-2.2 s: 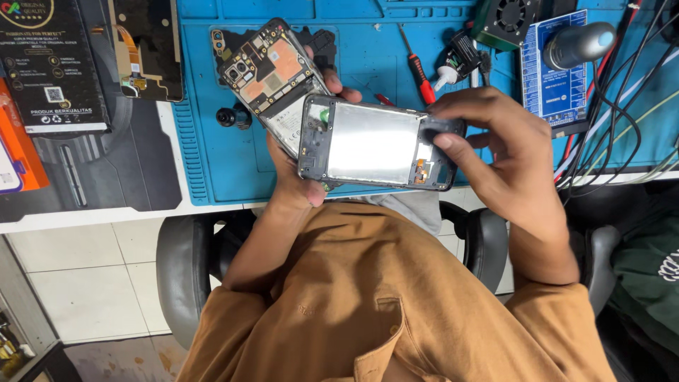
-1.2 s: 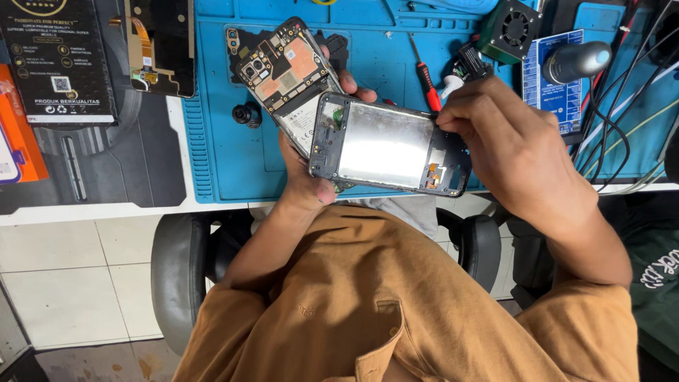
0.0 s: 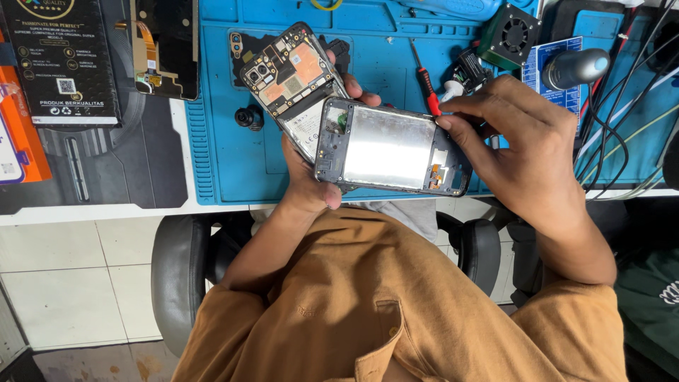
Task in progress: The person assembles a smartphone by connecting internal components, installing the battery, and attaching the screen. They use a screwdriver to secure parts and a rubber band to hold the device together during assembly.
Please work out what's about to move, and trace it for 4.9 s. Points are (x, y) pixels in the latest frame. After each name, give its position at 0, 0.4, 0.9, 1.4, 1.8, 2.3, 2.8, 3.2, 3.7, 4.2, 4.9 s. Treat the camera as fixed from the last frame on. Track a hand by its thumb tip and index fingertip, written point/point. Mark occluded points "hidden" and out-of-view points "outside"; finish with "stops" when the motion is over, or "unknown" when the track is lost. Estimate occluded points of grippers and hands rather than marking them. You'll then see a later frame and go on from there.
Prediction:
smartphone body with screen and exposed circuit board: (303, 102) (303, 104) (310, 107) (308, 106) (309, 105) (305, 101) (308, 99) (381, 134) (414, 157) stops
dark phone housing frame with silver plate: (393, 146) (393, 147) (399, 153) (395, 148) (395, 148) (394, 145) (443, 147) (436, 154) (418, 162) (418, 161) (414, 157)
left hand: (340, 200)/(326, 60) (339, 202)/(325, 61) (345, 206)/(333, 64) (350, 199)/(331, 64) (347, 196)/(333, 64) (333, 187)/(327, 59) (276, 131)/(327, 70) (393, 199)/(387, 95) (412, 206)/(447, 128) (405, 202)/(438, 130) (407, 208)/(429, 130)
right hand: (444, 121)/(453, 106) (446, 123)/(455, 110) (453, 126)/(454, 115) (447, 125)/(450, 111) (448, 125)/(453, 110) (466, 125)/(459, 105) (533, 137)/(506, 124) (486, 134)/(462, 122) (469, 142)/(442, 128) (481, 137)/(437, 124) (467, 136)/(441, 127)

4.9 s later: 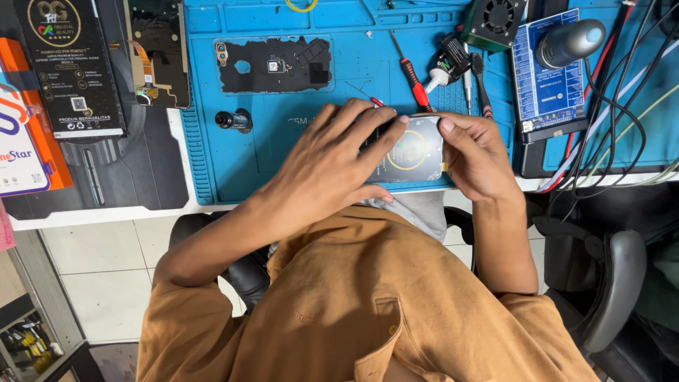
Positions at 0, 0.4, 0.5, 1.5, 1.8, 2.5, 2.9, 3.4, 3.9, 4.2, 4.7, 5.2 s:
smartphone body with screen and exposed circuit board: (390, 149) (380, 162) (379, 168) (405, 155) (400, 164) (394, 176) (391, 171) (384, 146) (395, 129) (397, 131) (384, 133) (366, 137)
dark phone housing frame with silver plate: (393, 150) (382, 158) (381, 164) hidden hidden (396, 168) (392, 165) (384, 144) (395, 128) (397, 130) (384, 132) (365, 136)
left hand: (385, 200)/(396, 121) (369, 147)/(370, 128) (376, 152)/(376, 137) (379, 147)/(385, 142) (371, 146)/(380, 140) (372, 153)/(373, 129) (367, 149)/(367, 127) (377, 148)/(369, 127) (380, 143)/(380, 127) (375, 146)/(381, 127) (371, 146)/(365, 125) (357, 144)/(356, 128)
right hand: (447, 124)/(424, 118) (438, 121)/(421, 126) (434, 125)/(419, 130) (441, 135)/(432, 127) (440, 138)/(434, 122) (435, 156)/(439, 140) (433, 153)/(438, 136) (439, 122)/(432, 110) (403, 129)/(414, 115) (407, 130)/(415, 120) (407, 134)/(413, 124) (374, 141)/(378, 126)

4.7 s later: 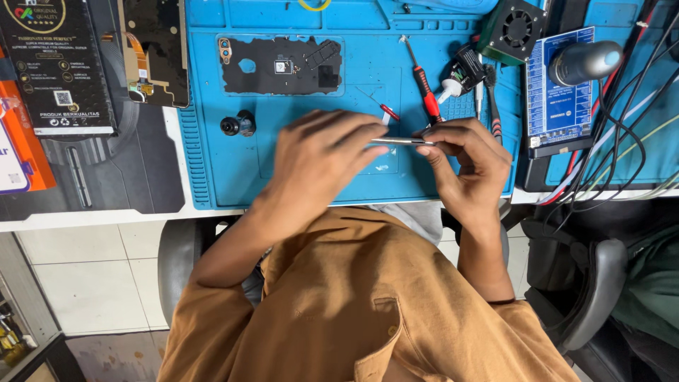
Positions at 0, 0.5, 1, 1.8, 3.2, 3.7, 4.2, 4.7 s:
smartphone body with screen and exposed circuit board: (398, 141) (379, 144) (372, 143) (347, 131) (380, 169) (399, 173) (401, 164) (427, 170)
dark phone housing frame with silver plate: (398, 140) (379, 143) (372, 142) (347, 130) (379, 168) (399, 171) (400, 163) (427, 169)
left hand: (384, 154)/(380, 132) (370, 151)/(370, 134) (360, 152)/(358, 135) (334, 139)/(330, 124) (373, 174)/(367, 157) (394, 183)/(391, 159) (392, 183)/(387, 154) (409, 182)/(406, 163)
right hand: (421, 143)/(428, 133) (387, 148)/(393, 133) (390, 146)/(396, 137) (359, 140)/(362, 128) (401, 168)/(418, 151) (424, 165)/(438, 158) (442, 163)/(454, 157) (428, 167)/(444, 155)

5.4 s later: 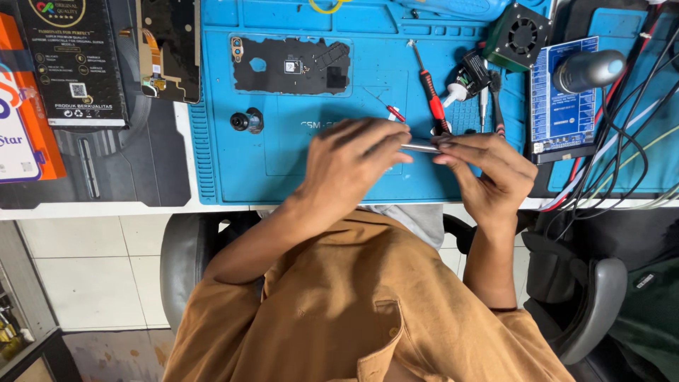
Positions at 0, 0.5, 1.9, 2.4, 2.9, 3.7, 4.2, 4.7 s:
smartphone body with screen and exposed circuit board: (417, 147) (408, 149) (396, 138) (386, 135) (388, 137) (396, 136) (420, 145) (420, 129)
dark phone housing frame with silver plate: (417, 146) (408, 148) (396, 136) (386, 134) (388, 136) (396, 135) (420, 144) (421, 127)
left hand: (405, 163)/(401, 140) (397, 152)/(393, 143) (391, 143)/(389, 131) (378, 143)/(375, 128) (376, 142)/(374, 130) (372, 139)/(365, 124) (408, 150)/(406, 136) (436, 160)/(378, 61)
right hand: (435, 153)/(446, 142) (423, 153)/(435, 141) (407, 143)/(412, 128) (401, 141)/(406, 129) (401, 145)/(404, 132) (405, 150)/(423, 127) (424, 152)/(437, 139) (455, 163)/(478, 162)

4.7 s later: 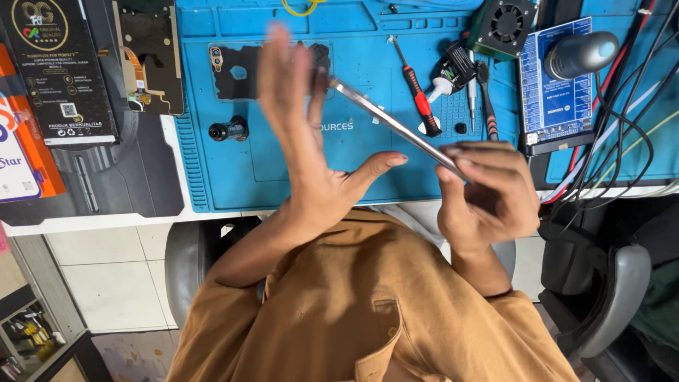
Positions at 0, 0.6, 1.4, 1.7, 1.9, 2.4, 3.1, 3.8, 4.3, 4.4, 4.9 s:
smartphone body with screen and exposed circuit board: (399, 129) (398, 126) (391, 133) (388, 135) (384, 133) (392, 146) (387, 133) (387, 131) (386, 129) (384, 128) (387, 146)
dark phone housing frame with silver plate: (400, 127) (407, 126) (398, 133) (396, 134) (392, 133) (400, 146) (387, 133) (387, 131) (386, 129) (384, 128) (387, 146)
left hand: (411, 161)/(334, 68) (431, 179)/(314, 26) (417, 184)/(314, 37) (417, 184)/(310, 40) (413, 184)/(308, 40) (413, 197)/(338, 39) (348, 112)/(336, 59) (327, 108)/(334, 60) (324, 107)/(329, 56) (324, 102)/(330, 51) (322, 155)/(351, 59)
right hand: (437, 162)/(459, 159) (429, 212)/(467, 199) (427, 210)/(458, 191) (427, 207)/(459, 191) (424, 212)/(455, 190) (452, 197)/(459, 128) (448, 130)/(365, 124) (453, 121)/(352, 134) (433, 155)/(360, 117) (405, 180)/(366, 115) (458, 171)/(375, 121)

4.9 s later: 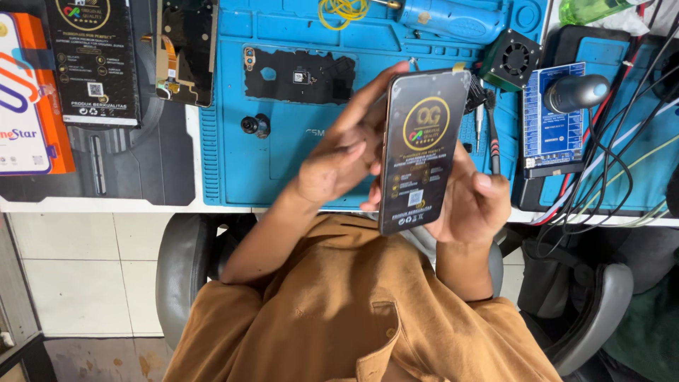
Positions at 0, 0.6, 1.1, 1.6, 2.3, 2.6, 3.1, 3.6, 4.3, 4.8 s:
smartphone body with screen and exposed circuit board: (421, 150) (410, 168) (406, 172) stops
dark phone housing frame with silver plate: (421, 150) (410, 168) (406, 172) stops
left hand: (364, 151)/(395, 70) (367, 168)/(400, 89) (358, 178)/(394, 97) (353, 177)/(398, 98) (351, 161)/(397, 97) (349, 160)/(399, 98) (351, 158)/(399, 95) (354, 152)/(403, 91) (354, 162)/(400, 100) (352, 163)/(402, 98)
right hand: (484, 178)/(407, 127) (480, 197)/(395, 147) (475, 203)/(392, 153) (473, 205)/(392, 150) (471, 204)/(389, 152) stops

